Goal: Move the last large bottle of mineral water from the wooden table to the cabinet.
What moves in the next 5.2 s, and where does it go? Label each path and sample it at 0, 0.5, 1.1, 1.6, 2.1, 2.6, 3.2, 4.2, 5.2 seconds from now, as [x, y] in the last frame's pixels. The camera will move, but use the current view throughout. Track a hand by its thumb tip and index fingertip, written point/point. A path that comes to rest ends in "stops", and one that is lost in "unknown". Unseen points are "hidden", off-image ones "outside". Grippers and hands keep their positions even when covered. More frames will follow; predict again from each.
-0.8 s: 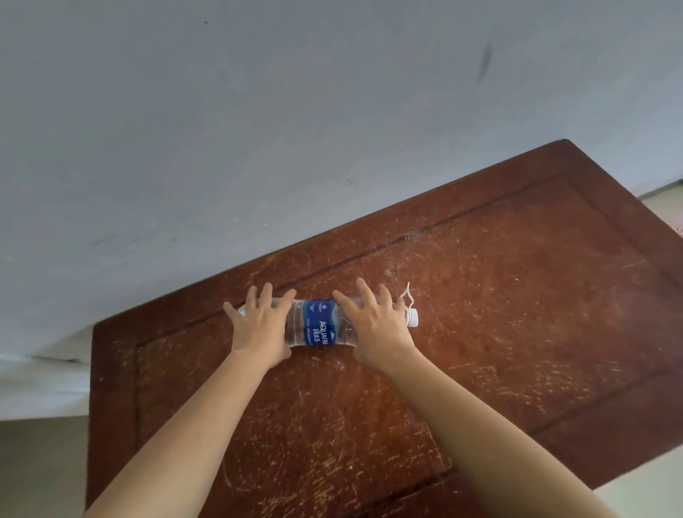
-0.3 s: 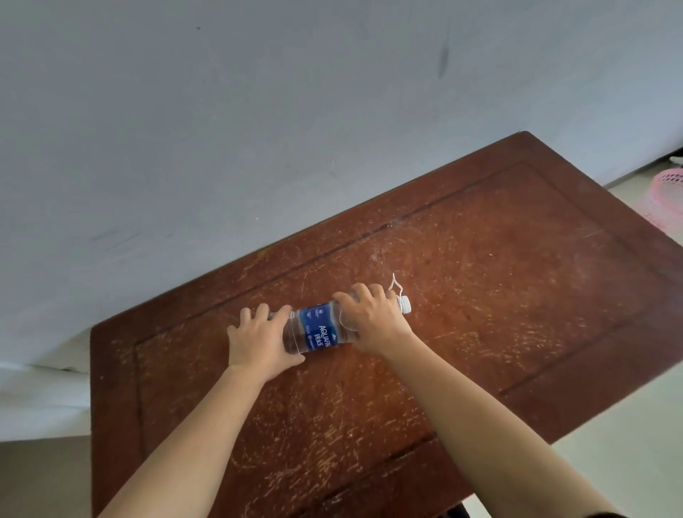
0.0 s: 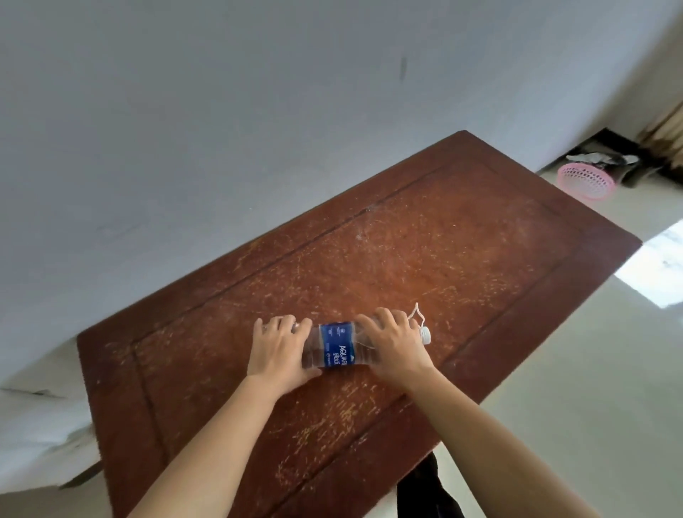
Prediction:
large clear water bottle with blue label: [339, 344] [470, 473] hidden hidden hidden hidden hidden hidden hidden
left hand: [324, 372]/[307, 322] [434, 495]/[441, 414] unknown
right hand: [367, 357]/[358, 315] outside/[504, 441] unknown

